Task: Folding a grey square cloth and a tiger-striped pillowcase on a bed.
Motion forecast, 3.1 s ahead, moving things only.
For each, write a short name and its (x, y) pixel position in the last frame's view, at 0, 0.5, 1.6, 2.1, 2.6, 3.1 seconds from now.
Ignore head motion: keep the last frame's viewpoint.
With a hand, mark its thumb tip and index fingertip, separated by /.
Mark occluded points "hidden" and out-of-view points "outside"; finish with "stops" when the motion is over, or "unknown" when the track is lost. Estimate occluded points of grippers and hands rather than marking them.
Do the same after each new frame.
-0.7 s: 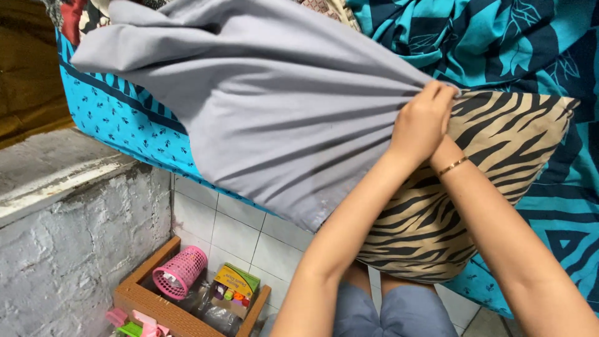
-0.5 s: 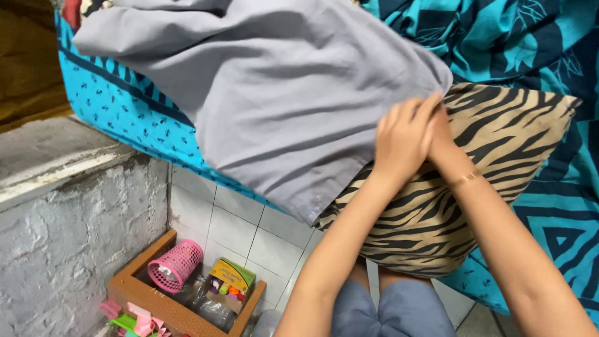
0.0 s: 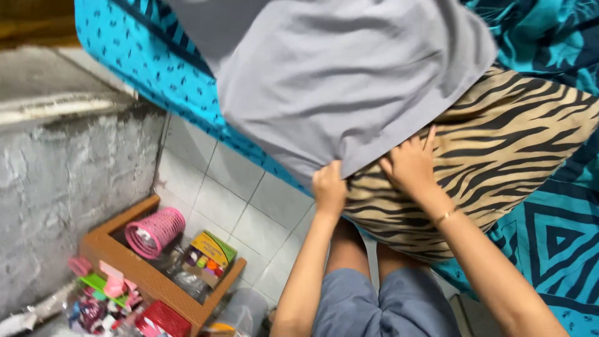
grey cloth pillowcase: (342, 75) (328, 117) (330, 128) (333, 106) (343, 100) (319, 101)
tiger-striped pillow: (473, 159) (448, 166) (464, 167) stops
left hand: (336, 176)/(337, 165) (339, 213)/(332, 207) (346, 227)/(343, 224) (371, 210)/(366, 208) (412, 207)/(411, 204) (389, 151)/(387, 139)
right hand: (382, 157)/(391, 135) (370, 179)/(373, 157) (380, 178)/(381, 183) (413, 143)/(412, 145) (483, 103)/(481, 115) (483, 68)/(486, 65)

